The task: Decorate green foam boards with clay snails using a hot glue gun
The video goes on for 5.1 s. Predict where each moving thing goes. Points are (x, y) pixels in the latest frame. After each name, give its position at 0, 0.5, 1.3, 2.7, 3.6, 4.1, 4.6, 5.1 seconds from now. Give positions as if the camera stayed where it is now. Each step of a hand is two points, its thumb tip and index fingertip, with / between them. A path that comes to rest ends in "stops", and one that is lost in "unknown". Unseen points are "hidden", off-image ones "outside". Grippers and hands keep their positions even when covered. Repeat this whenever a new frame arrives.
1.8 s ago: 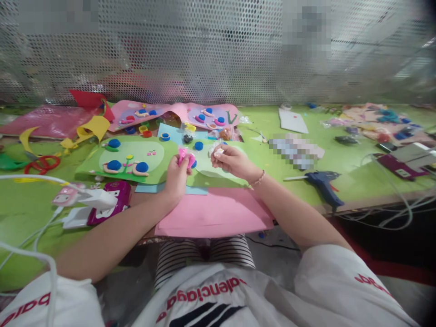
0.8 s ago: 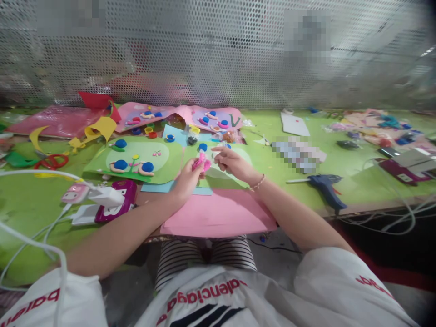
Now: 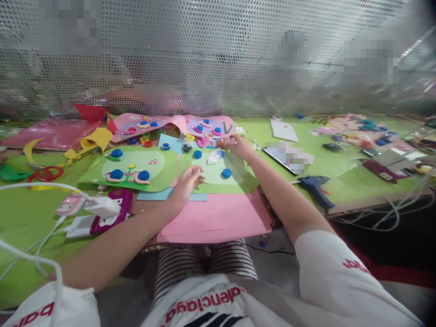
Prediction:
left hand: (201, 168)/(201, 169) (201, 169)/(202, 171) (206, 173)/(203, 166) (196, 166)/(203, 170) (195, 168)/(204, 170) (205, 168)/(208, 174) stops
right hand: (227, 143)/(229, 142) (215, 154)/(220, 152) (206, 167)/(204, 162) (205, 172)/(203, 167) (206, 173)/(200, 165) (204, 174)/(198, 169) (206, 175)/(199, 168) (206, 171)/(202, 171)

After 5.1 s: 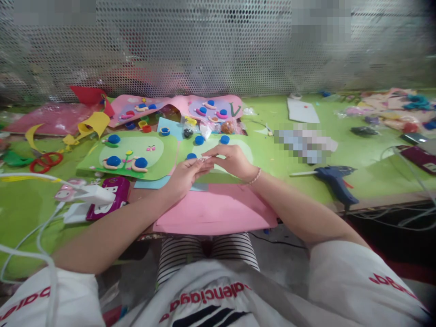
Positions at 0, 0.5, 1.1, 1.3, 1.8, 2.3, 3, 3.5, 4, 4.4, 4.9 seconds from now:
left hand: (206, 158)/(211, 162) (200, 156)/(207, 160) (207, 159)/(204, 165) (202, 158)/(203, 161) (206, 159)/(207, 166) (203, 155)/(207, 160) (203, 157)/(204, 160) (206, 158)/(208, 162) (206, 158)/(209, 162) (203, 157)/(209, 160) (200, 151)/(213, 161)
right hand: (206, 159)/(201, 159) (204, 165)/(200, 162) (207, 149)/(207, 151) (208, 157)/(205, 152) (203, 163)/(203, 166) (204, 169)/(195, 153) (210, 151)/(208, 151) (204, 162)/(200, 161) (214, 141)/(212, 144) (205, 164)/(200, 162) (203, 155)/(210, 166)

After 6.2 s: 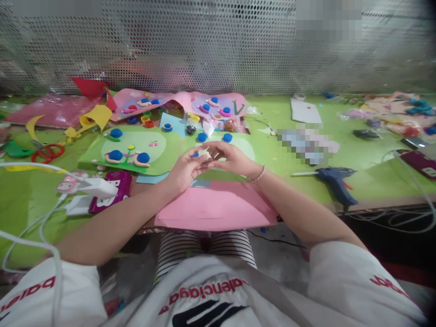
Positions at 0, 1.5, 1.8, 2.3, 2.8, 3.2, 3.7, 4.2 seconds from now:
left hand: (207, 156)/(206, 150) (189, 142)/(205, 150) (192, 143)/(206, 151) (199, 148)/(205, 148) (213, 161)/(214, 159) (205, 152)/(205, 155) (211, 158)/(214, 161) (197, 146)/(209, 154)
right hand: (208, 165)/(200, 147) (207, 161)/(200, 161) (207, 158)/(202, 162) (209, 154)/(209, 150) (206, 162)/(203, 158) (214, 147)/(210, 145) (206, 160)/(202, 158) (214, 151)/(209, 137)

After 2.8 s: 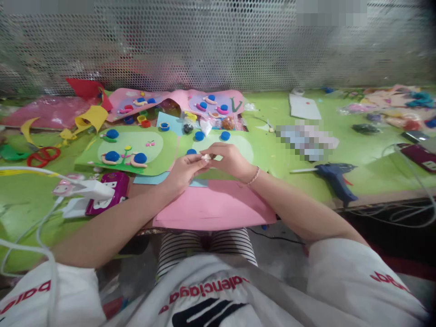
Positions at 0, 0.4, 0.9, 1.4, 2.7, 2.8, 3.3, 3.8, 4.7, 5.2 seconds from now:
small lump of whitish clay: (206, 158) (204, 151) (205, 156) (205, 156) (209, 157) (209, 157) (206, 164) (200, 157) (193, 161) (194, 164)
left hand: (210, 160)/(211, 158) (202, 151)/(202, 154) (208, 157)/(212, 160) (194, 145)/(206, 153) (208, 158)/(213, 160) (206, 155)/(212, 159) (210, 160)/(210, 161) (205, 154)/(204, 154) (195, 147)/(197, 157) (197, 161)/(202, 154)
right hand: (203, 161)/(200, 157) (211, 146)/(207, 144) (203, 159)/(199, 157) (211, 150)/(206, 136) (203, 163)/(203, 164) (202, 162)/(203, 164) (201, 172)/(195, 163) (223, 135)/(220, 134) (232, 128)/(234, 122) (234, 124)/(239, 113)

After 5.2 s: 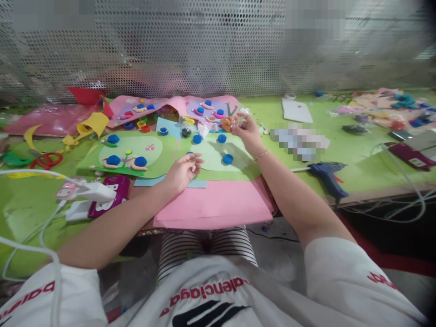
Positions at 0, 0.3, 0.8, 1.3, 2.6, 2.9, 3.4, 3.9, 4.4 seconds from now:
small lump of whitish clay: (193, 166) hidden hidden hidden (191, 164) (194, 159) (198, 157) (198, 159) (202, 162)
orange clay in plastic bag: (228, 123) (203, 154) (202, 154) (202, 156) (210, 135) (217, 135) stops
left hand: (195, 163)/(200, 157) (200, 152)/(197, 158) (200, 151)/(196, 163) (200, 153)/(198, 161) (192, 157)/(195, 153) (197, 164)/(197, 152) (201, 160)/(201, 153) (197, 156)/(199, 155) (205, 160)/(197, 155)
right hand: (229, 127)/(234, 117) (205, 156)/(209, 140) (212, 150)/(208, 150) (210, 155)/(209, 157) (216, 136)/(215, 134) (222, 134)/(218, 129) (208, 159)/(200, 160) (207, 156)/(204, 153) (202, 165)/(198, 162)

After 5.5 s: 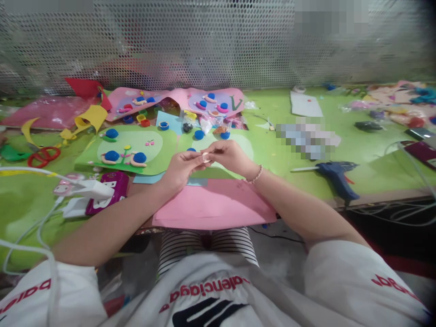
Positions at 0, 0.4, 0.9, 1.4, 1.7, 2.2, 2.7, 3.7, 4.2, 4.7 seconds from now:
left hand: (208, 157)/(206, 158) (203, 152)/(203, 153) (207, 155)/(205, 158) (203, 152)/(205, 153) (204, 154)/(201, 155) (198, 150)/(202, 150) (200, 150)/(198, 149) (197, 144)/(201, 153) (209, 159)/(208, 162) (205, 152)/(207, 157)
right hand: (201, 158)/(203, 159) (212, 141)/(208, 130) (201, 157)/(202, 159) (209, 158)/(196, 146) (209, 157)/(195, 151) (210, 153)/(196, 143) (205, 155)/(193, 142) (207, 151)/(203, 143) (202, 152)/(201, 153) (204, 160)/(198, 157)

